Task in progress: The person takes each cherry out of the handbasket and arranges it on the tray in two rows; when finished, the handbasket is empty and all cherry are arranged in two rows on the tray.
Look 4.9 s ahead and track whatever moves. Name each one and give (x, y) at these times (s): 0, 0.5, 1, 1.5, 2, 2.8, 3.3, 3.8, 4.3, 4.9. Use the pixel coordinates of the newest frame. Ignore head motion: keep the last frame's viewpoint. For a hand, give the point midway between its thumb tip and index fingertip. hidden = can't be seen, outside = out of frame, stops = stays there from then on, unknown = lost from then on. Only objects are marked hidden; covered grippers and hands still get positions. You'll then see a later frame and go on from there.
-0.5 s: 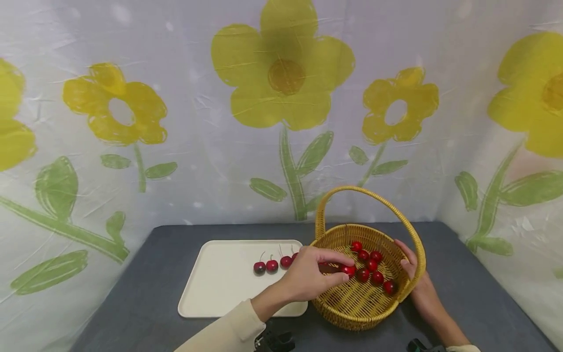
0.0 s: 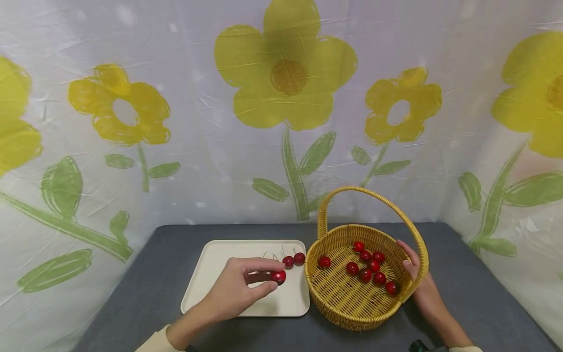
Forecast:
red cherry: (279, 277) (226, 284) (234, 277) (246, 270) (251, 270) (251, 262) stops
left hand: (276, 275) (225, 283) (232, 277) (242, 269) (247, 270) (247, 262) (246, 259) (267, 252) (330, 267) (366, 270)

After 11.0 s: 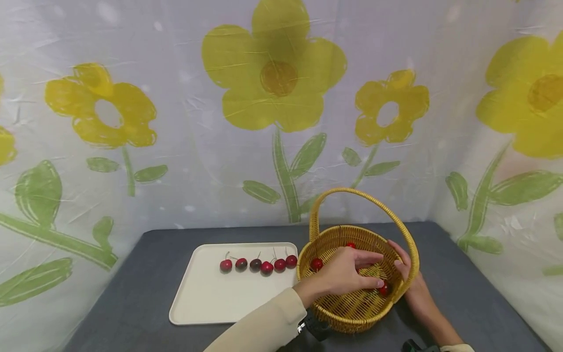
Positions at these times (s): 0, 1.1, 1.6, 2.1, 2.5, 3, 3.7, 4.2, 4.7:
red cherry: hidden (373, 287) (372, 272) (328, 272) (271, 281) (218, 291) (192, 274) (205, 268) (214, 267)
left hand: (375, 269) (368, 285) (366, 271) (322, 268) (267, 278) (214, 289) (190, 272) (203, 264) (210, 265)

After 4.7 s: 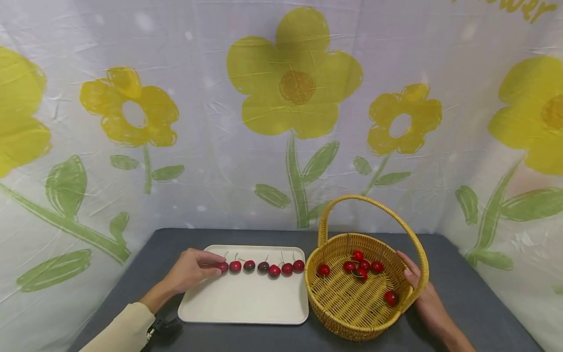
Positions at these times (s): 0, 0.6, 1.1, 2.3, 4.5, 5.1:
left hand: (219, 265) (219, 261) (248, 257) (392, 284) (382, 304) (390, 286)

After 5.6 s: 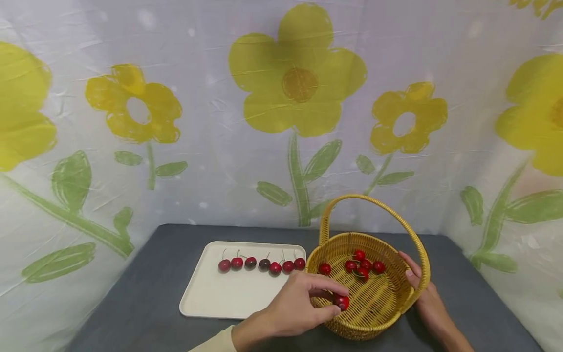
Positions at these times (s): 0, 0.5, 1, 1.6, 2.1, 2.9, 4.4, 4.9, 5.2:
red cherry with dark patch: (341, 302) (281, 306) (281, 308) (296, 308) stops
left hand: (338, 300) (279, 303) (277, 306) (294, 306) (293, 299) (319, 273) (353, 271) (359, 273) (363, 270)

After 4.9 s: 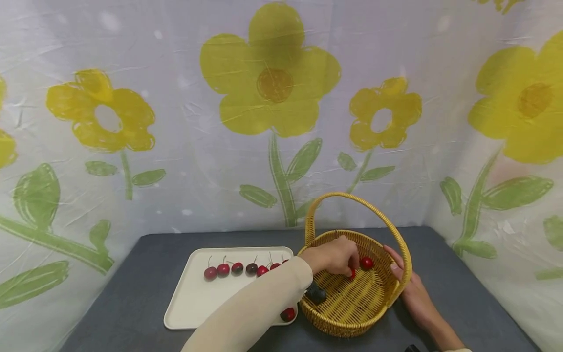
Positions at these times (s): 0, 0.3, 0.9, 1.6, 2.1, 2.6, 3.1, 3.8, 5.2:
red cherry: (351, 273) (354, 270) (309, 284) (256, 302) (269, 313) stops
left hand: (346, 270) (350, 267) (305, 278) (252, 298) (268, 311) (272, 309) (269, 285) (332, 261) unknown

